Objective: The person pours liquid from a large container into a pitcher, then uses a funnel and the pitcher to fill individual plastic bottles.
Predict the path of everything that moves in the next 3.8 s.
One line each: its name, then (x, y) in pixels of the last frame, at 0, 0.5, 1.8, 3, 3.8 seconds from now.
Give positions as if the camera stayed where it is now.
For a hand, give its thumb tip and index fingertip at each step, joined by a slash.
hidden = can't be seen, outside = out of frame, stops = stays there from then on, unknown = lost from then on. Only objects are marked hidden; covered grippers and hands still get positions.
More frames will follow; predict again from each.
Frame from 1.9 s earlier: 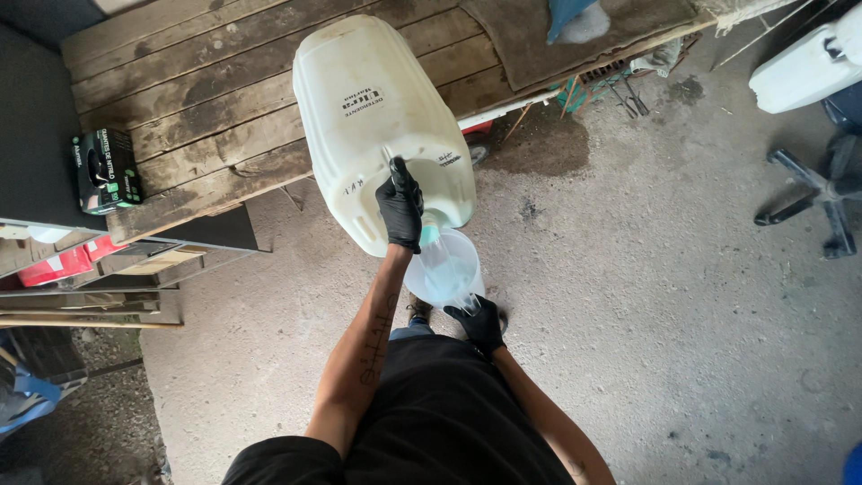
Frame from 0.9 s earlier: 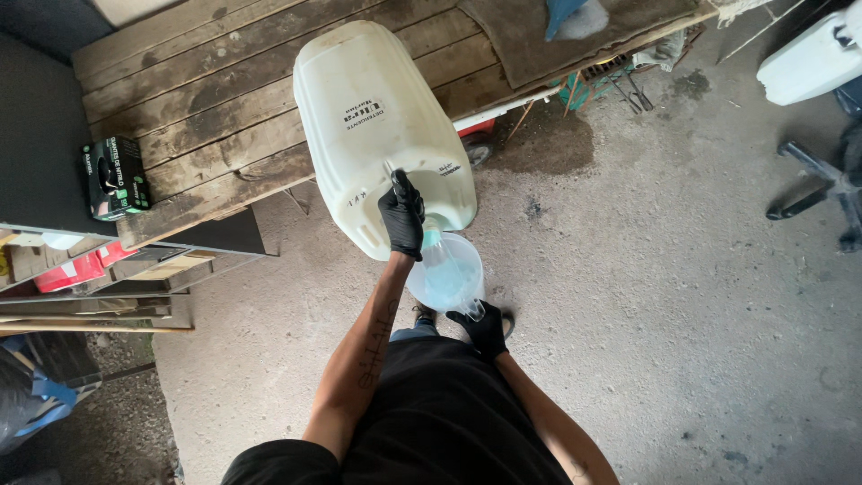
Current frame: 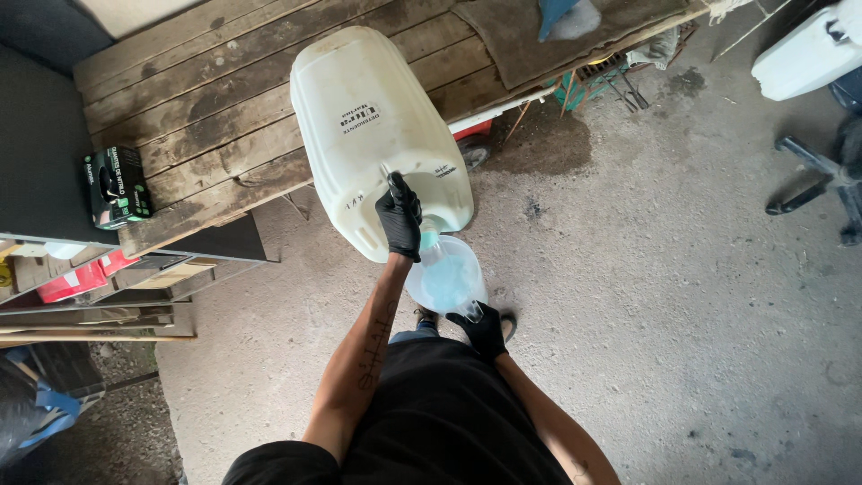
large white jerrycan: (379, 141) (377, 140) (394, 145) (399, 141) (377, 96)
translucent plastic pitcher: (446, 278) (446, 276) (440, 274) (445, 274) (435, 249)
left hand: (394, 170)/(410, 206) (392, 166)/(408, 204) (394, 176)/(408, 213) (399, 189)/(414, 223) (348, 69)/(369, 115)

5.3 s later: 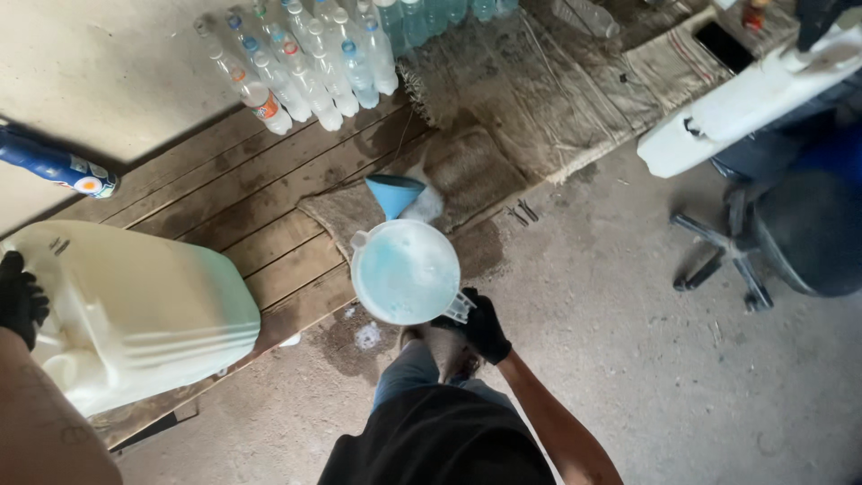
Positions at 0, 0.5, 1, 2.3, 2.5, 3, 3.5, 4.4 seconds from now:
large white jerrycan: (124, 317) (117, 322) (109, 329) stops
translucent plastic pitcher: (405, 273) (451, 129) (458, 119) (457, 128) stops
blue funnel: (393, 194) (393, 194) (393, 194) (378, 193) (375, 189) (365, 131) (361, 185) (365, 189)
clear plastic bottle: (317, 98) (317, 98) (317, 98) (292, 151) (299, 211) (359, 205) hidden hidden
right hand: (445, 312)/(450, 309) (465, 197)/(479, 183) (480, 181)/(483, 157) (391, 210)/(380, 180) (388, 196)/(383, 188) (400, 153)/(394, 140) (418, 185)/(394, 168) (516, 170)/(526, 185)

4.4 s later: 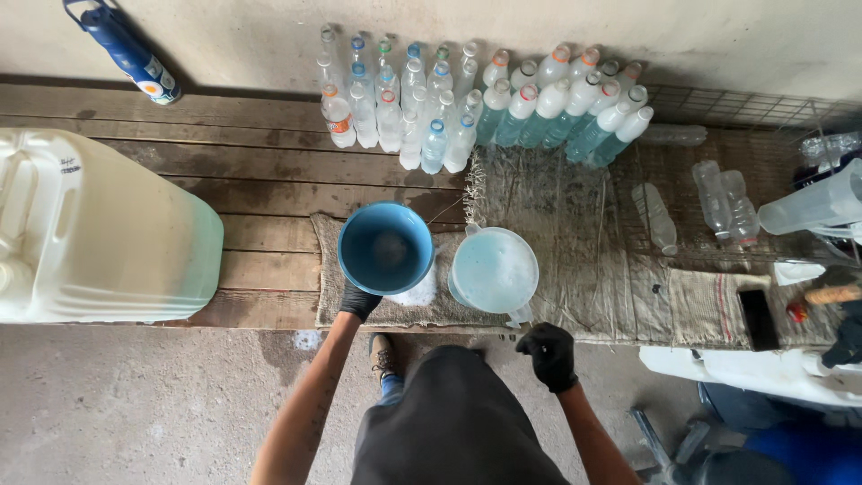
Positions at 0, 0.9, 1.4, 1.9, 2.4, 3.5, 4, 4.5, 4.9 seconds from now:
translucent plastic pitcher: (493, 272) (493, 271) (498, 262) (505, 261) (497, 252) (489, 261) (491, 265) (495, 263) (496, 258)
blue funnel: (385, 249) (376, 241) (366, 243) (379, 241) (394, 239) (396, 236) (398, 236) stops
left hand: (371, 259)/(376, 238) (375, 265)/(376, 243) (370, 263)/(366, 240) (377, 255)/(372, 234) (391, 258)/(390, 249) (392, 258)/(393, 254) stops
right hand: (518, 335)/(518, 353) (550, 305)/(516, 305) (568, 281)/(537, 281) (603, 264)/(563, 281) (600, 236)/(571, 261) (602, 217)/(564, 239) (603, 218)/(571, 241) (602, 223)/(581, 225) (604, 222)/(588, 215)

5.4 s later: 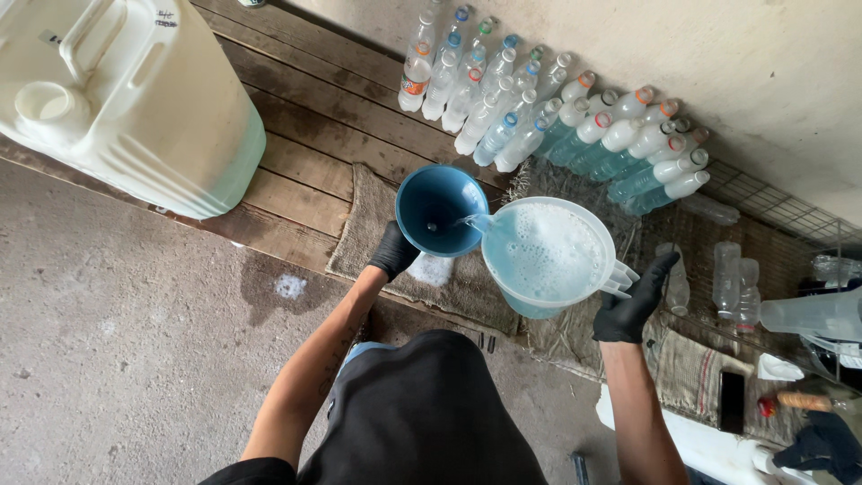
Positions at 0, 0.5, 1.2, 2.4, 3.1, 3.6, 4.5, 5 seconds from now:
translucent plastic pitcher: (547, 255) (547, 253) (546, 253) (512, 270) (499, 281) stops
blue funnel: (442, 212) (442, 210) (441, 210) (426, 208) (419, 227) (532, 268) (522, 370) (555, 358)
clear plastic bottle: hidden hidden hidden hidden hidden (461, 218) (622, 180) (625, 182)
left hand: (424, 231)/(426, 231) (421, 233)/(423, 233) (420, 233)/(423, 232) (420, 219)/(423, 207) (405, 221)/(410, 206) (472, 227)/(473, 202) (643, 173)/(640, 161) (626, 178)/(620, 166)
right hand: (675, 249)/(654, 243) (671, 246)/(655, 241) (666, 235)/(649, 239) (592, 283)/(570, 276) (553, 262)/(538, 268) (557, 285)/(546, 285) (530, 417)/(538, 406) (570, 387)/(556, 374)

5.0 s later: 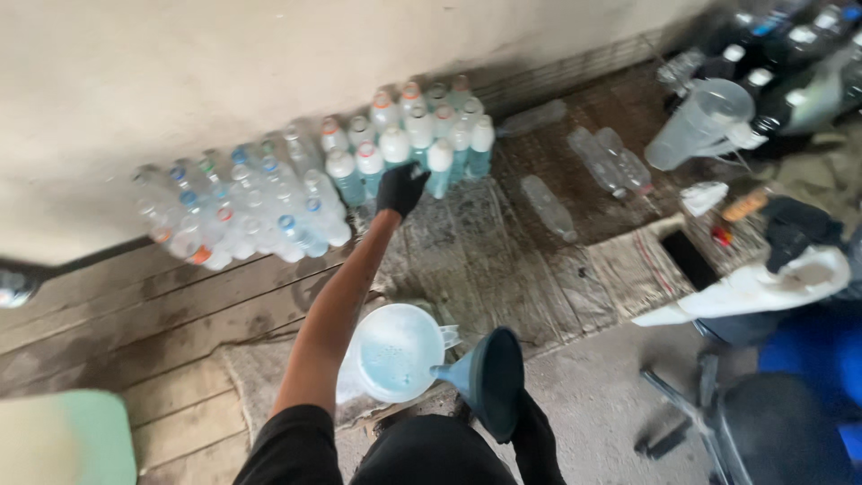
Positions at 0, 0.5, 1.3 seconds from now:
blue funnel: (488, 381) (455, 374) (338, 356)
clear plastic bottle: (271, 234) (271, 234) (314, 370)
left hand: (429, 173)/(419, 165) (281, 245)/(272, 221) (322, 376)/(290, 355)
right hand: (514, 402)/(501, 393) (478, 409)/(473, 379) (378, 367)/(368, 364)

